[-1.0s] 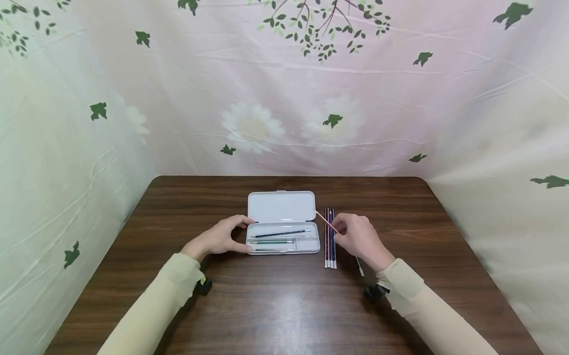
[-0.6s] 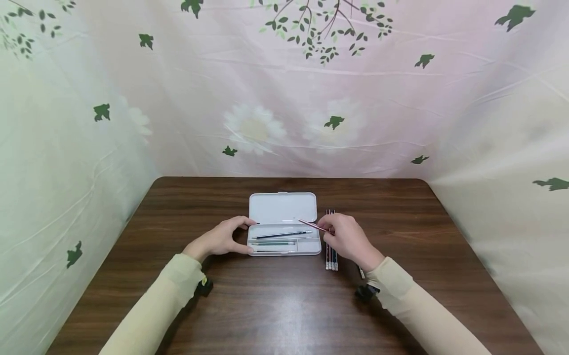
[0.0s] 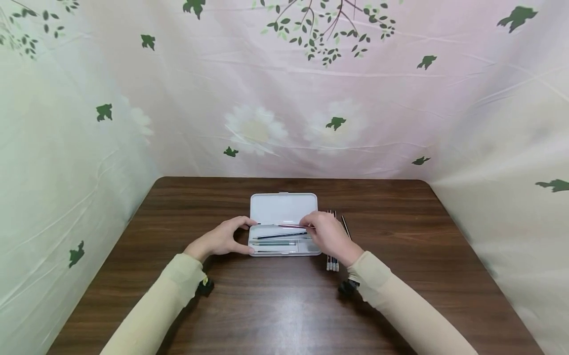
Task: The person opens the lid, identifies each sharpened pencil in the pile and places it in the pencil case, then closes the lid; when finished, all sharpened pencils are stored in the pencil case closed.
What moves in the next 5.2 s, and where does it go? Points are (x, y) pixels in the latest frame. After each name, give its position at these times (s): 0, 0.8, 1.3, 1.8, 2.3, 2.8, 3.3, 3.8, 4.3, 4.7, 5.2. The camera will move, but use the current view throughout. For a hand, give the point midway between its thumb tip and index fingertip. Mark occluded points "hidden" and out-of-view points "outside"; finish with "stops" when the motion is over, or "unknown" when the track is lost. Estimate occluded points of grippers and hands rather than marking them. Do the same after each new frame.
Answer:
red striped pencil: (300, 227) (282, 233) stops
blue striped pencil: (335, 240) (335, 240) (335, 240) (335, 240) (335, 240) (339, 241) (338, 241) (339, 241) (339, 241) (338, 232) (339, 228)
right hand: (308, 229) (284, 230) (286, 233) (316, 231) (331, 235) (335, 237) (339, 239) (340, 238) (341, 239) (346, 237) (348, 234)

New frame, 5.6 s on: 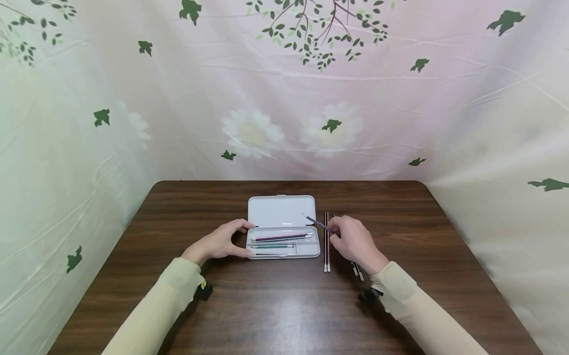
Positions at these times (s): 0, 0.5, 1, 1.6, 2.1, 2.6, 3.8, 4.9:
white pencil case: (283, 228) (283, 228) (283, 228) (283, 228) (283, 228) (282, 228) (282, 236) (283, 241)
blue striped pencil: (325, 227) (309, 227) (295, 228) (282, 232) (282, 234) (282, 234) (282, 234) hidden
right hand: (337, 235) (320, 232) (308, 229) (291, 231) (301, 220) (317, 216) (321, 222) (318, 239)

